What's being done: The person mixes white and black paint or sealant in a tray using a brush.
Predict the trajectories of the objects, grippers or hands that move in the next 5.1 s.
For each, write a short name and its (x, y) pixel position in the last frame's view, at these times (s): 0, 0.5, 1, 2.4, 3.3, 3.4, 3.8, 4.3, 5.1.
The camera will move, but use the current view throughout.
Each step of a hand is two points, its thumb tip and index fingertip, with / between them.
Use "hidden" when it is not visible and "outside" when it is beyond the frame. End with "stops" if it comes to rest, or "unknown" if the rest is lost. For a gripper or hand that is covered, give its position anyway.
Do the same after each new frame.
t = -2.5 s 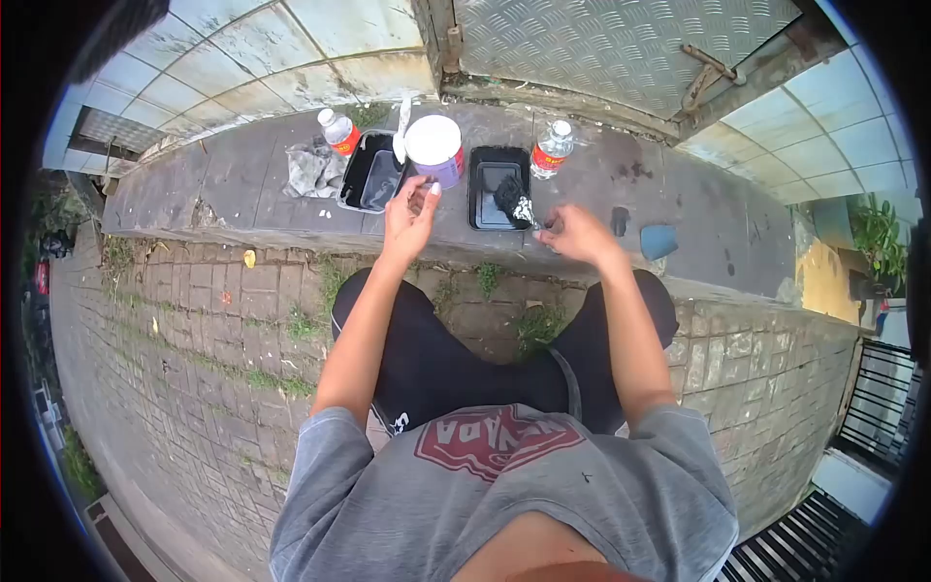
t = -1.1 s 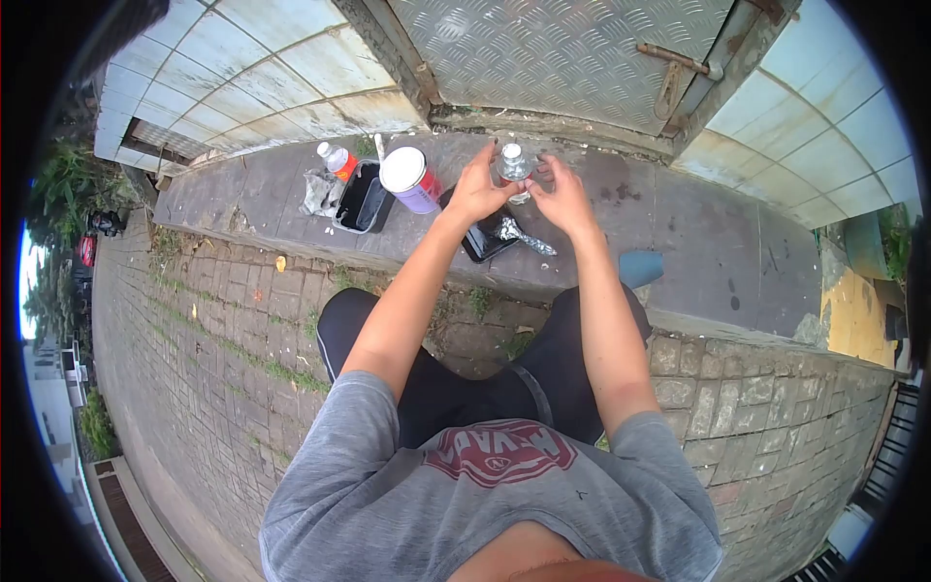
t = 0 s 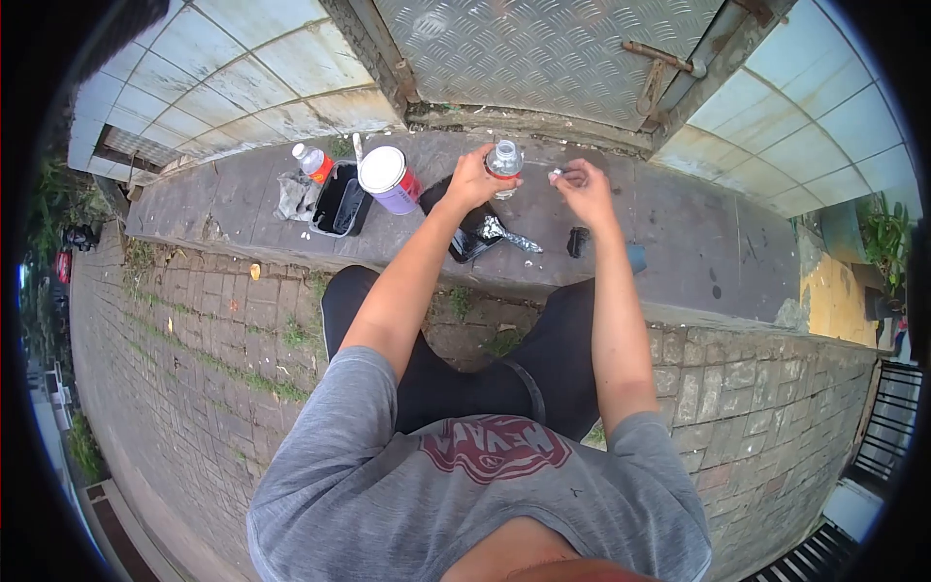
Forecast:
clear plastic bottle with red label: (503, 167) (438, 186) (425, 208) (442, 215) (437, 211) (435, 209) (428, 205) (412, 216) (416, 218)
small white bottle cap: (556, 176) (548, 216) stops
paintbrush with black bristles: (498, 230) (498, 230) (494, 228) (489, 225) (482, 226) (488, 222) (477, 232) (489, 215) (511, 210)
left hand: (518, 185)/(496, 150) (459, 199)/(432, 169) (444, 217)/(415, 180) (431, 242)/(438, 195) (433, 236)/(431, 189) (433, 233)/(429, 187) (433, 226)/(421, 182) (428, 227)/(410, 193) (409, 250)/(386, 235)
right hand: (550, 177)/(558, 165) (545, 225)/(554, 214) (507, 242)/(526, 239) (497, 241)/(506, 226) (486, 239)/(497, 233) (496, 221)/(500, 227) (485, 248)/(493, 241) (495, 218)/(509, 218) (510, 219)/(517, 204)

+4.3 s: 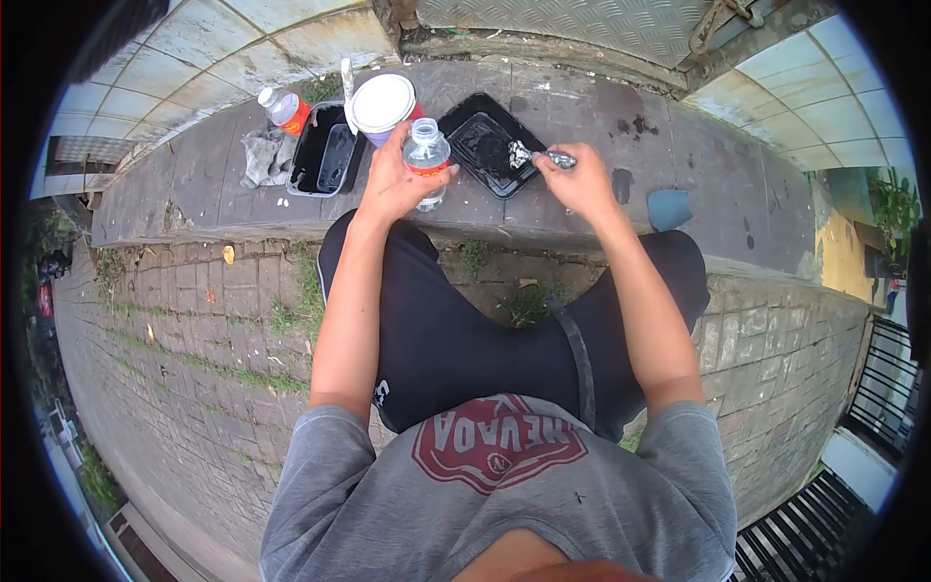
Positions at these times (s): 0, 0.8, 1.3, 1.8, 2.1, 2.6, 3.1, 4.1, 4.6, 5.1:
paintbrush with black bristles: (524, 154) (562, 148) (586, 169) (589, 170) (562, 172) (546, 152) (538, 156) (559, 148) (559, 155) (554, 149)
shallow black plastic tray: (492, 145) (492, 145) (492, 145) (544, 155) (539, 154) (536, 154) stops
left hand: (451, 172)/(422, 130) (431, 203)/(396, 186) (530, 228)/(478, 175) (549, 219)/(468, 136) (552, 217)/(470, 132) (544, 215)/(480, 131) (543, 216)/(483, 131) stops
right hand: (536, 157)/(549, 158) (562, 159)/(566, 140) (593, 176)/(604, 167) (597, 170)/(610, 172) (568, 178)/(580, 171) (552, 167)/(561, 158) (545, 165)/(559, 162) (573, 121)/(572, 141) (578, 134)/(576, 147) (569, 131)/(569, 142)

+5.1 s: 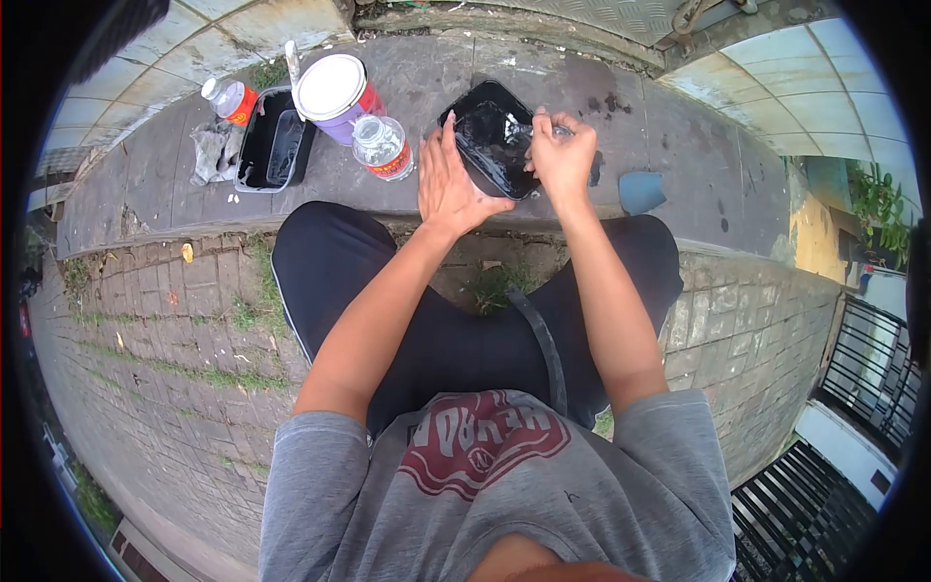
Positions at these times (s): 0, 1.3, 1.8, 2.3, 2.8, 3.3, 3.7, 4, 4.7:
paintbrush with black bristles: (519, 132) (523, 136) (515, 135) (504, 143) (519, 138) (507, 161) (528, 160) (528, 157) (524, 151)
right hand: (536, 111)/(535, 122) (544, 118)/(547, 136) (528, 138)/(538, 131) (513, 165)/(514, 151) (532, 159)/(530, 142) (524, 180)/(519, 161) (543, 180)/(541, 164) (543, 175)/(541, 160) (537, 178)/(534, 161)

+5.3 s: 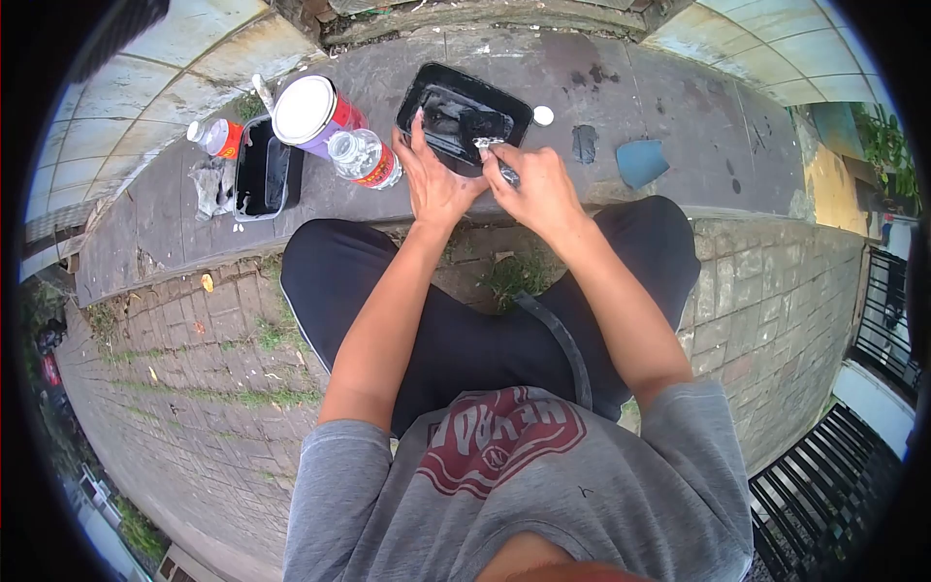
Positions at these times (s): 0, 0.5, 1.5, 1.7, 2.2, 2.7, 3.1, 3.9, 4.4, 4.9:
paintbrush with black bristles: (487, 147) (479, 162) (511, 134) (525, 131) (527, 125) (510, 139) (511, 139) (488, 123) (479, 137) (478, 117)
right hand: (486, 161)/(493, 155) (479, 171)/(491, 173) (517, 102)/(530, 121) (531, 99)/(543, 121) (537, 94)/(542, 113) (512, 125)/(525, 141) (518, 132)/(528, 138) (495, 119)/(507, 131) (489, 147)/(496, 137) (480, 138)/(488, 124)

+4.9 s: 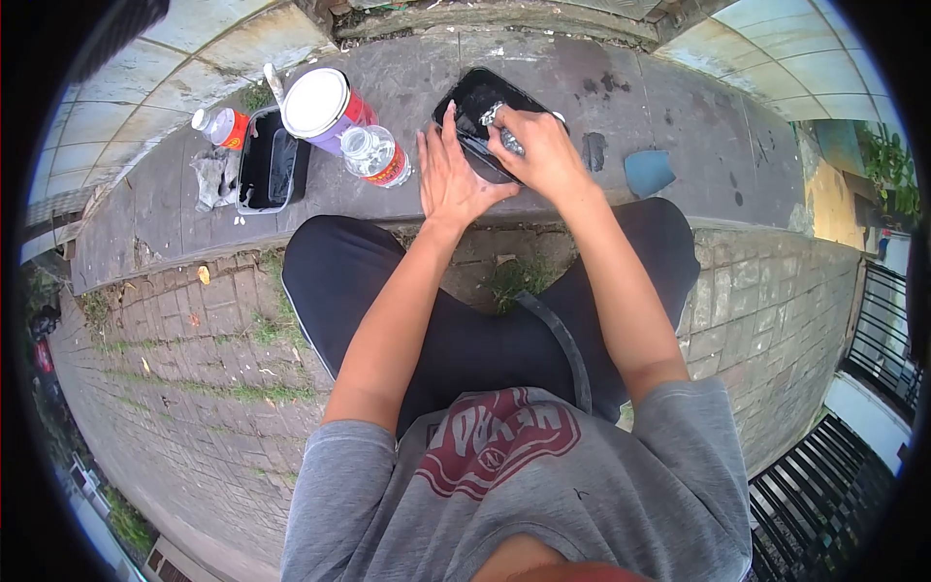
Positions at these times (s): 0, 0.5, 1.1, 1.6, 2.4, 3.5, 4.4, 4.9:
paintbrush with black bristles: (493, 119) (486, 138) (513, 122) (521, 128) (521, 132) (508, 124) (523, 123) (522, 123)
left hand: (513, 186)/(447, 103) (512, 187)/(447, 104) (511, 187)/(450, 105) (507, 186)/(445, 107) (509, 185)/(447, 105) (496, 211)/(464, 162) (304, 138)/(278, 135) (341, 112)/(274, 94)
right hand: (494, 141)/(503, 127) (487, 156)/(498, 139) (520, 115)/(531, 126) (551, 89)/(551, 112) (539, 101)/(543, 126) (513, 109)/(525, 129) (528, 127)/(545, 129) (531, 125)/(548, 134)

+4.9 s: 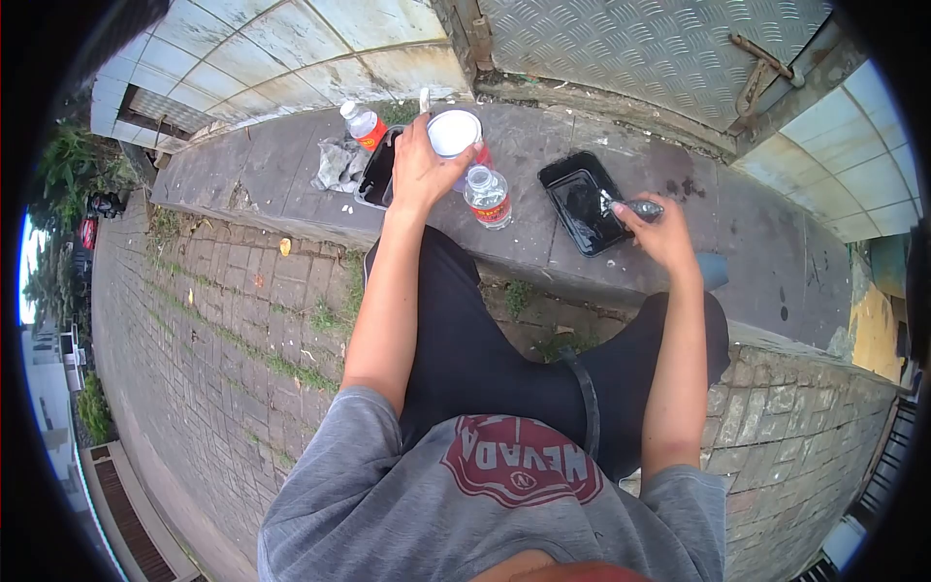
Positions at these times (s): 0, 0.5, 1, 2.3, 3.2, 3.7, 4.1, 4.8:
deep plastic tub of black paint: (380, 169) (380, 169) (380, 169) (380, 169) (394, 173) (389, 160) (385, 144) (370, 159)
white-coated paintbrush: (425, 100) (425, 100) (425, 100) (425, 100) (425, 100) (429, 128) (420, 141) (420, 132)
left hand: (472, 151)/(423, 116) (472, 148)/(418, 114) (468, 142)/(409, 118) (473, 146)/(423, 123) (340, 168)/(361, 175) (322, 175)/(351, 170) (403, 167)/(347, 146) (386, 186)/(338, 166)

